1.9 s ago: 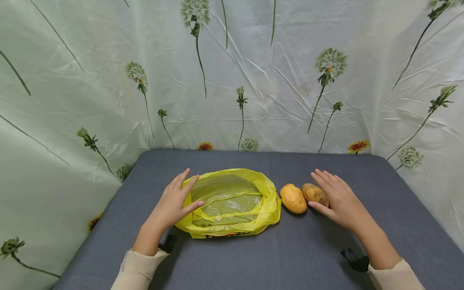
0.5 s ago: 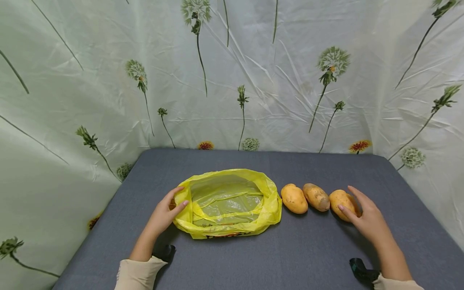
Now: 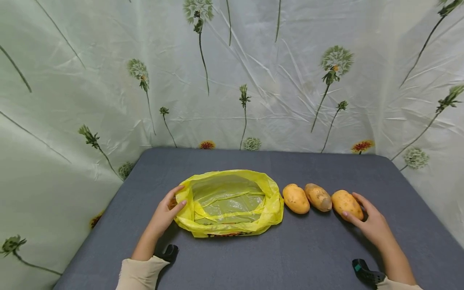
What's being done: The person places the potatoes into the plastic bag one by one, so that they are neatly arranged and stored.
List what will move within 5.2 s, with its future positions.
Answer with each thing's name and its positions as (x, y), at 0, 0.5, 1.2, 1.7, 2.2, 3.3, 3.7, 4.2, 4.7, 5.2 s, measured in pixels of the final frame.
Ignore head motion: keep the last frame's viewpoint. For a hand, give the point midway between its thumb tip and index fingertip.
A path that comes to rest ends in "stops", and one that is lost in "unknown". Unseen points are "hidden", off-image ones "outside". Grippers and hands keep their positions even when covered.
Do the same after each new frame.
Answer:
yellow potato: (347, 206) (347, 206) (346, 200) (340, 194) (317, 188) (264, 190) (244, 198) (229, 202) (217, 203) (209, 203)
right hand: (349, 203) (349, 204) (349, 199) (342, 193) (319, 188) (263, 190) (240, 200) (224, 202) (211, 203) (204, 202)

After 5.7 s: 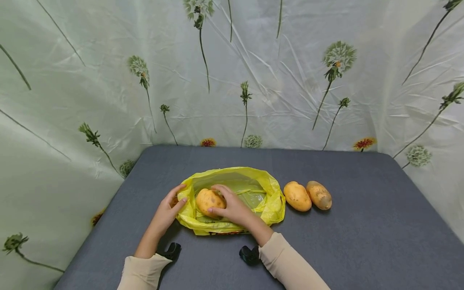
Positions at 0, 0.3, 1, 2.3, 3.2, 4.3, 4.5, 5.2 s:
brownish potato: (319, 195) (319, 195) (319, 195) (319, 195) (319, 195) (323, 190) (324, 188) (309, 186)
right hand: (206, 199) (211, 195) (245, 184) (311, 184) (318, 191) (324, 188) (325, 187) (311, 186)

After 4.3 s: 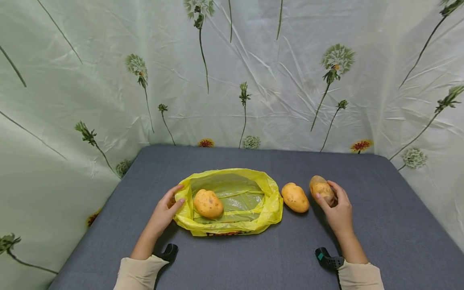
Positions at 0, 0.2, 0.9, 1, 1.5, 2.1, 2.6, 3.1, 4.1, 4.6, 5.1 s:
brownish potato: (322, 191) (322, 189) (308, 187) (305, 187) (285, 192) (259, 191) (242, 191) (232, 194) (226, 198) stops
right hand: (322, 189) (323, 188) (309, 187) (306, 187) (285, 193) (257, 192) (237, 191) (226, 192) (219, 195) (221, 194) (231, 191)

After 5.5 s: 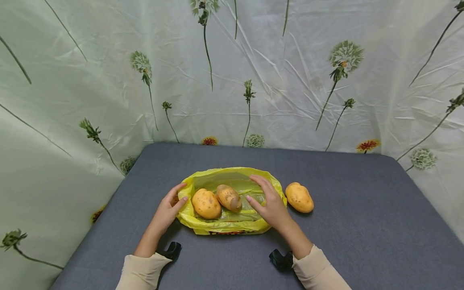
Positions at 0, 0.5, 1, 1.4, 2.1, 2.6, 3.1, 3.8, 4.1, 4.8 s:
yellow potato: (299, 197) (299, 197) (299, 197) (299, 197) (299, 197) (299, 196) (300, 189) (285, 183) (271, 185) (255, 190)
right hand: (247, 188) (270, 186) (289, 187) (297, 187) (298, 190) (299, 189) (301, 184) (284, 180) (269, 181) (252, 186)

